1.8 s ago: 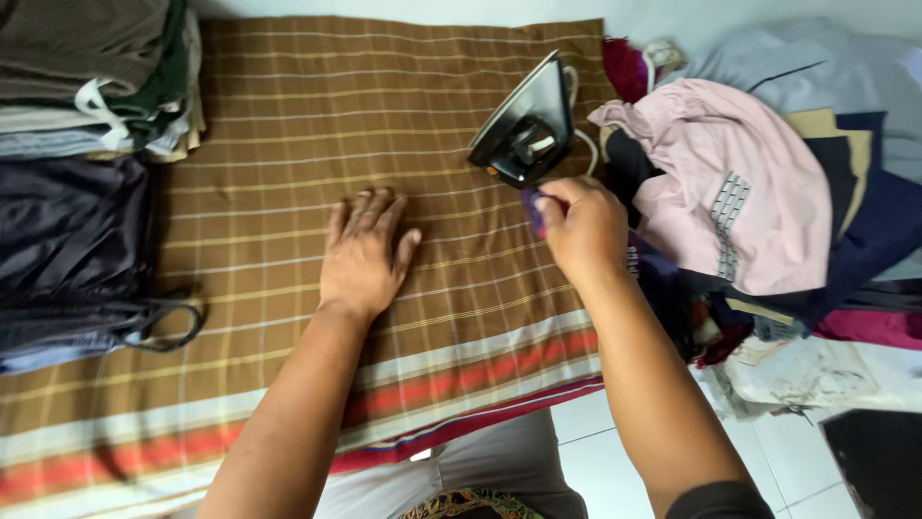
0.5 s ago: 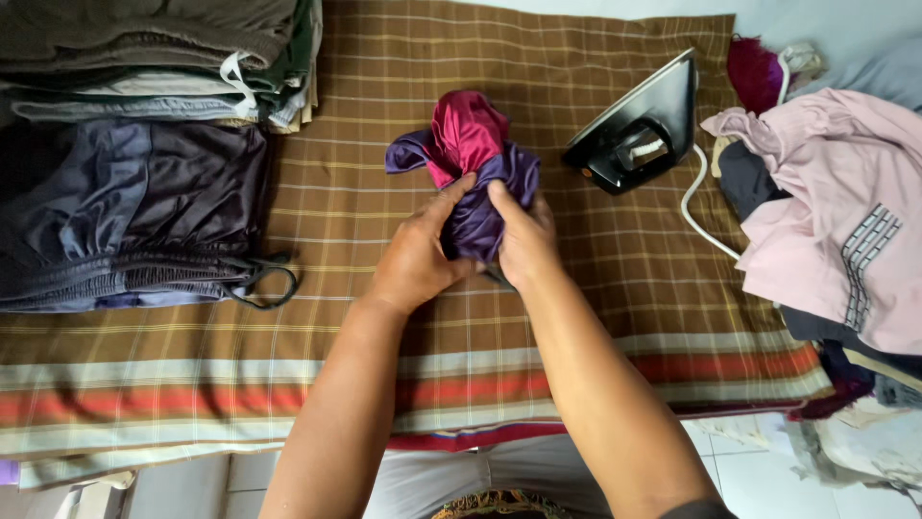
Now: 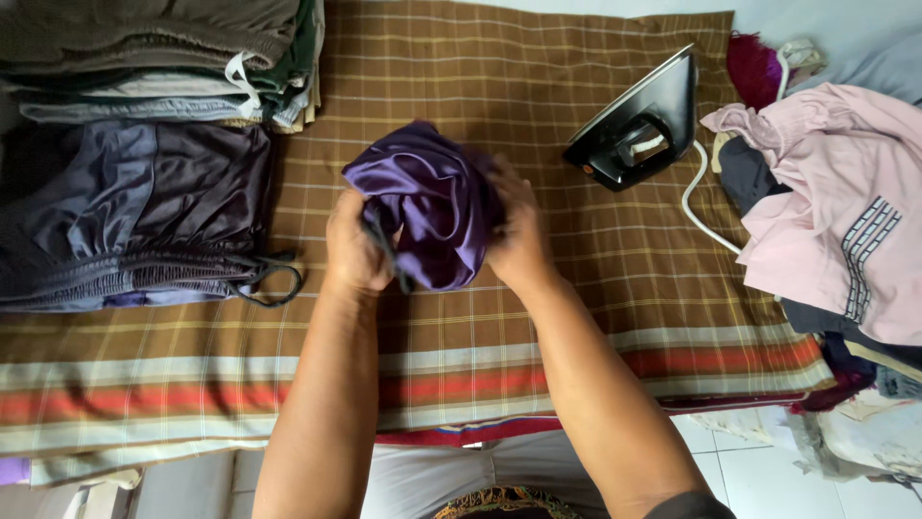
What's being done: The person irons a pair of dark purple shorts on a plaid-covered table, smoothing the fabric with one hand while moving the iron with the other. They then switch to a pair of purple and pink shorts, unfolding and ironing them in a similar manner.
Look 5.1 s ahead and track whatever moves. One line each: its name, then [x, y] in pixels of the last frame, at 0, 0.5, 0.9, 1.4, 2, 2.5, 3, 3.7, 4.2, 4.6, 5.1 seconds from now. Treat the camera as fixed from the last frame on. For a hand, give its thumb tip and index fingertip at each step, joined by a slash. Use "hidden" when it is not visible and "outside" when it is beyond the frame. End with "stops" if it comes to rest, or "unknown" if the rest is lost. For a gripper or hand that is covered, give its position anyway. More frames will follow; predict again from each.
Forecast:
purple and pink satin shorts: [425, 205] [470, 229] [459, 232] [489, 230] [485, 231] [472, 279] [479, 236] [475, 232] [504, 108] [467, 219] [474, 239]
left hand: [370, 179]/[382, 187] [363, 153]/[374, 191] [429, 221]/[395, 185] [345, 167]/[339, 182] [366, 272]/[367, 278] [158, 198]/[233, 214] [362, 229]/[318, 216] [364, 168]/[346, 159] [308, 48]/[276, 50] [329, 242]/[335, 233] [283, 270]/[326, 251]
right hand: [450, 210]/[461, 184] [558, 197]/[548, 181] [508, 222]/[513, 215] [642, 225]/[647, 235] [625, 238]/[640, 236] [757, 193]/[741, 193] [598, 226]/[628, 228] [591, 210]/[599, 196] [679, 130]/[761, 73] [607, 258]/[611, 254] [653, 262]/[634, 261]

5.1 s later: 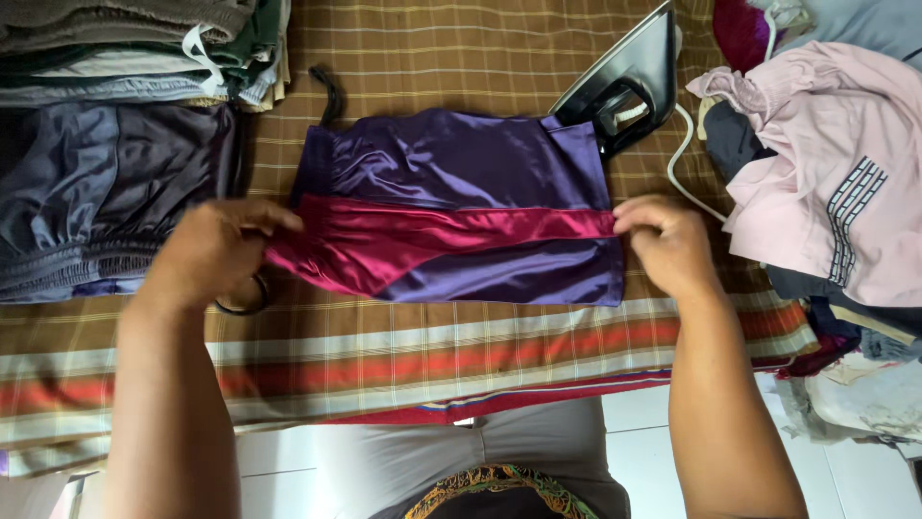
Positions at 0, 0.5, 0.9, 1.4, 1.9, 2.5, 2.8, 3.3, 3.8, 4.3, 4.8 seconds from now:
purple and pink satin shorts: [454, 213] [457, 213] [456, 202] [446, 198] [450, 196] [443, 195] [439, 195] [445, 203] [440, 211] stops
left hand: [255, 249]/[299, 230] [337, 125]/[309, 121] [301, 118]/[275, 119] [286, 103]/[268, 103] [297, 104]/[279, 93] [319, 154]/[257, 121] [314, 219]/[262, 184] [339, 199]/[300, 161] [434, 184]/[392, 136] [434, 180]/[390, 129] [487, 177]/[465, 129]
right hand: [636, 231]/[616, 231] [568, 171]/[585, 161] [582, 142]/[607, 128] [575, 127]/[604, 114] [576, 133]/[607, 103] [589, 162]/[621, 148] [582, 212]/[608, 188] [594, 203]/[627, 192] [525, 185]/[566, 146] [502, 169]/[525, 126] [640, 100]/[696, 86]

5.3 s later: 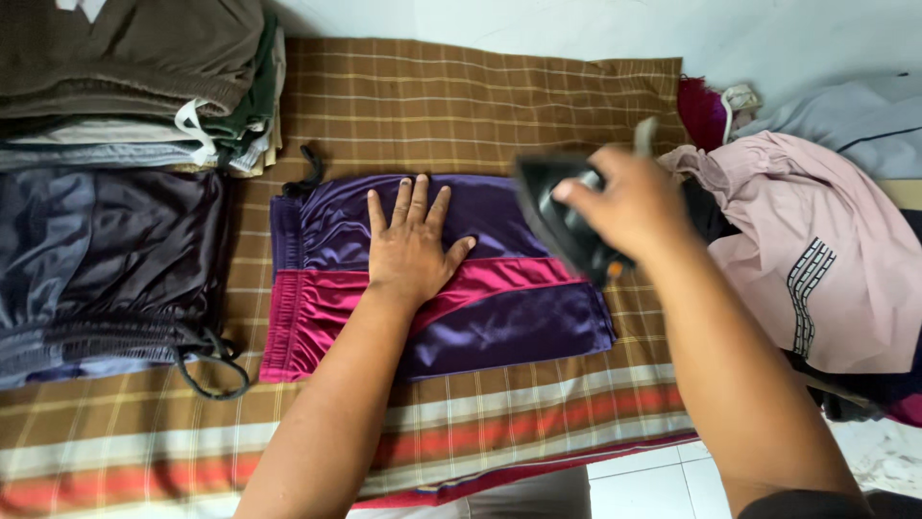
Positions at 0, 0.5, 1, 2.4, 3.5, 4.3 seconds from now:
black clothes iron with white cord: [573, 216] [552, 215] [573, 229] [566, 231] [522, 229] [484, 211]
left hand: [474, 239]/[445, 191] [473, 240]/[444, 192] [473, 239]/[444, 190] [516, 287]/[494, 225] [492, 274]/[444, 193] [452, 266]/[383, 201]
right hand: [559, 194]/[586, 182] [536, 186]/[569, 179] [561, 200]/[596, 196] [547, 200]/[580, 208] [509, 230]/[524, 212] [460, 199]/[486, 193]

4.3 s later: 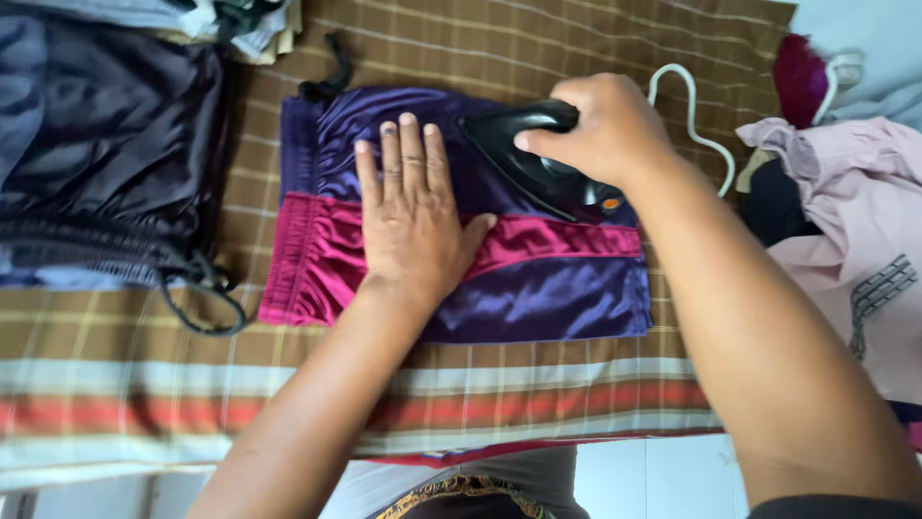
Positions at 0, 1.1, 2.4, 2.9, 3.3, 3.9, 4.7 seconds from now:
black clothes iron with white cord: [547, 159] [473, 136] [414, 153] [393, 137] [393, 139] [349, 137] [331, 126]
left hand: [495, 218]/[429, 125] [468, 224]/[385, 130] [429, 217]/[311, 118] [429, 216]/[321, 125] [430, 216]/[313, 122] [251, 156]/[178, 134] [264, 150]/[204, 109]
right hand: [522, 139]/[553, 136] [432, 109]/[481, 100] [384, 148]/[422, 130] [360, 118]/[404, 105] [361, 119]/[412, 108] [322, 130]/[353, 93] [277, 96]/[308, 67]

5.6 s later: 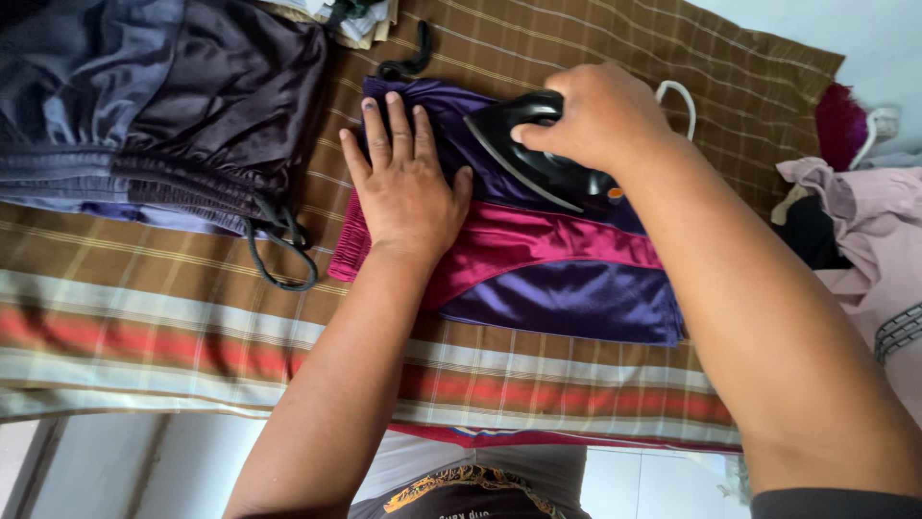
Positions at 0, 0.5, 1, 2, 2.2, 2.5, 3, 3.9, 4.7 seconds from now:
black clothes iron with white cord: [547, 151] [635, 172] [668, 213] [643, 290] [627, 293] [601, 281] [572, 288] [539, 300] [477, 279]
left hand: [469, 171]/[417, 106] [469, 170]/[418, 104] [468, 170]/[416, 105] [468, 171]/[417, 105] [468, 171]/[418, 106] [467, 170]/[416, 106] [467, 165]/[415, 104] [473, 152]/[414, 103] [457, 134]/[413, 99]
right hand: [519, 135]/[561, 130] [614, 146]/[653, 155] [652, 166]/[709, 144] [634, 271]/[676, 285] [616, 279]/[658, 287] [591, 269]/[629, 270] [566, 295]/[621, 284] [533, 303]/[580, 294] [450, 263]/[502, 264]

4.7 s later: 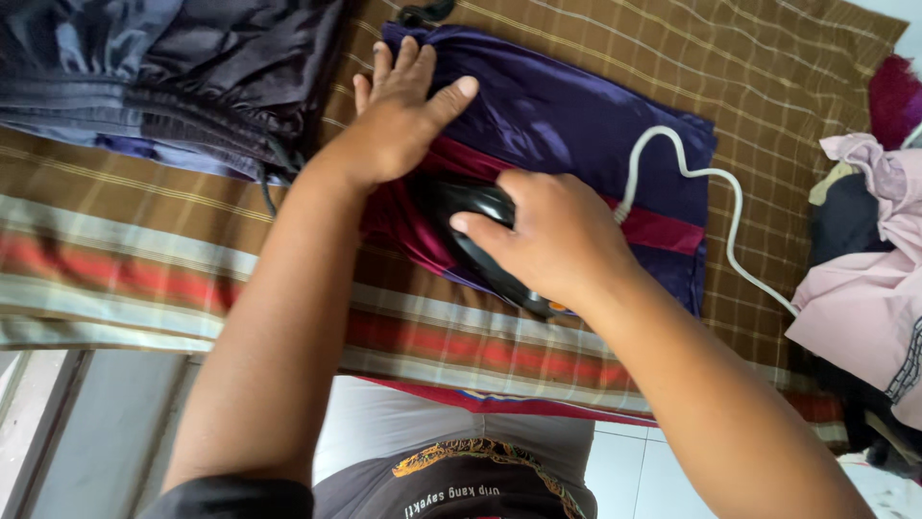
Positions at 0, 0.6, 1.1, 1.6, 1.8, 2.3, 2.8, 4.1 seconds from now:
black clothes iron with white cord: [487, 238] [459, 255] [431, 234] [419, 206] [432, 204] [557, 256] [583, 235] [716, 204]
left hand: [473, 83]/[429, 48] [452, 65]/[426, 45] [351, 12]/[394, 32] outside [367, 22]/outside [527, 183]/[538, 118] [529, 230]/[522, 137] [533, 222]/[531, 135]
right hand: [459, 219]/[513, 223] [446, 247]/[504, 243] [417, 226]/[465, 204] [379, 155]/[433, 151] [384, 161]/[436, 152] [534, 226]/[575, 226] [574, 210]/[616, 217] [716, 150]/[746, 185]

